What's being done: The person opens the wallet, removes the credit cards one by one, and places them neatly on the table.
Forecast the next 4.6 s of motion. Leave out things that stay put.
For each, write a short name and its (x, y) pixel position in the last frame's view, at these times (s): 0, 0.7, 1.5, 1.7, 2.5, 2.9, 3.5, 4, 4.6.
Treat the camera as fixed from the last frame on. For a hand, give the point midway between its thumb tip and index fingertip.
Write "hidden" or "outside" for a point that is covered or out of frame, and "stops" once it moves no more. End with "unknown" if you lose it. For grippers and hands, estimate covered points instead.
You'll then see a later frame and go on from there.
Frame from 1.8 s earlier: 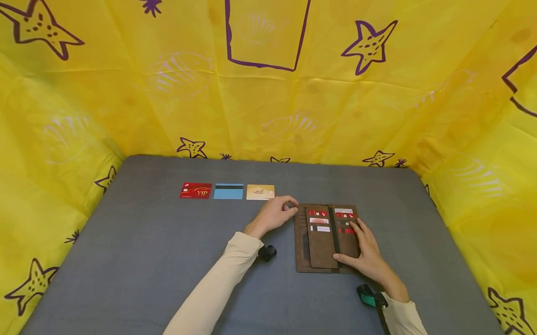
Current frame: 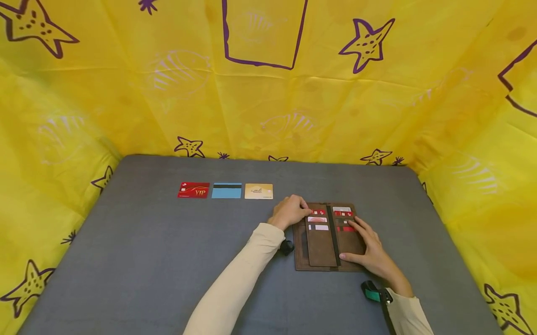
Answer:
red VIP card: (317, 213) (317, 211) (317, 211) (317, 210) (316, 208) (315, 204) (312, 196) (305, 200) (303, 203)
left hand: (307, 212) (307, 210) (309, 208) (309, 207) (310, 205) (309, 197) (304, 189) (297, 197) (295, 204)

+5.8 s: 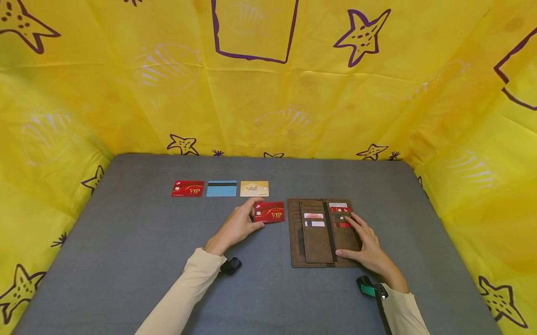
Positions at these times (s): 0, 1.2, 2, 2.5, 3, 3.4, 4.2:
red VIP card: (269, 212) (247, 221) (221, 214) (204, 215) (188, 211) (182, 209) (182, 209)
left hand: (261, 214) (237, 223) (210, 216) (191, 214) (173, 209) (166, 206) (165, 208)

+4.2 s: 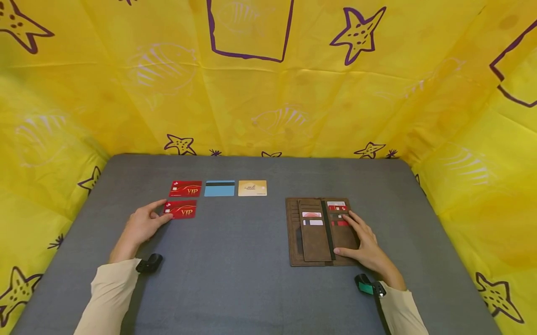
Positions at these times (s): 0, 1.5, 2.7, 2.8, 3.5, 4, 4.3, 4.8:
left hand: (163, 209) (164, 210) (185, 202) (191, 203) (234, 205) (260, 208) (274, 210) (295, 211)

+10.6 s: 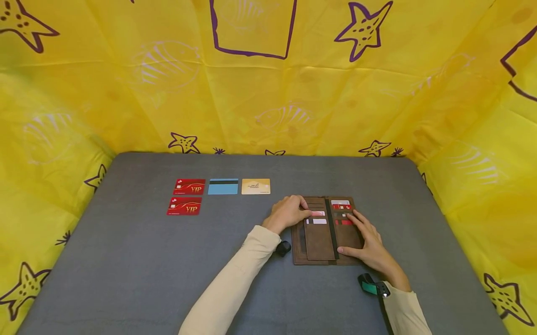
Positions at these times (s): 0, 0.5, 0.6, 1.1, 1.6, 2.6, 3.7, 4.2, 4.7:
left hand: (308, 212) (309, 217) (309, 216) (307, 211) (305, 206) (305, 205) (307, 202) (301, 200) (298, 200)

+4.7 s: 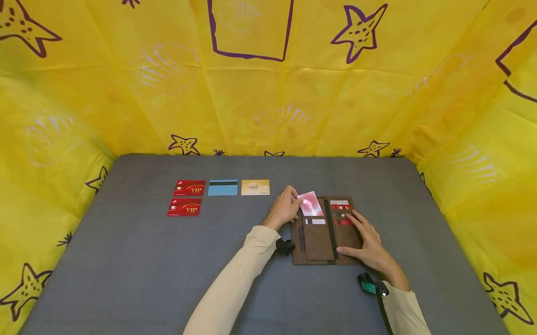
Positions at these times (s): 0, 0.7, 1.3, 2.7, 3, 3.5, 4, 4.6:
pink and white card: (310, 204) (307, 201) (305, 204) (287, 205) (279, 205) (267, 205) (250, 207) (232, 206)
left hand: (298, 200) (295, 193) (294, 200) (277, 205) (269, 205) (256, 206) (239, 207) (219, 208)

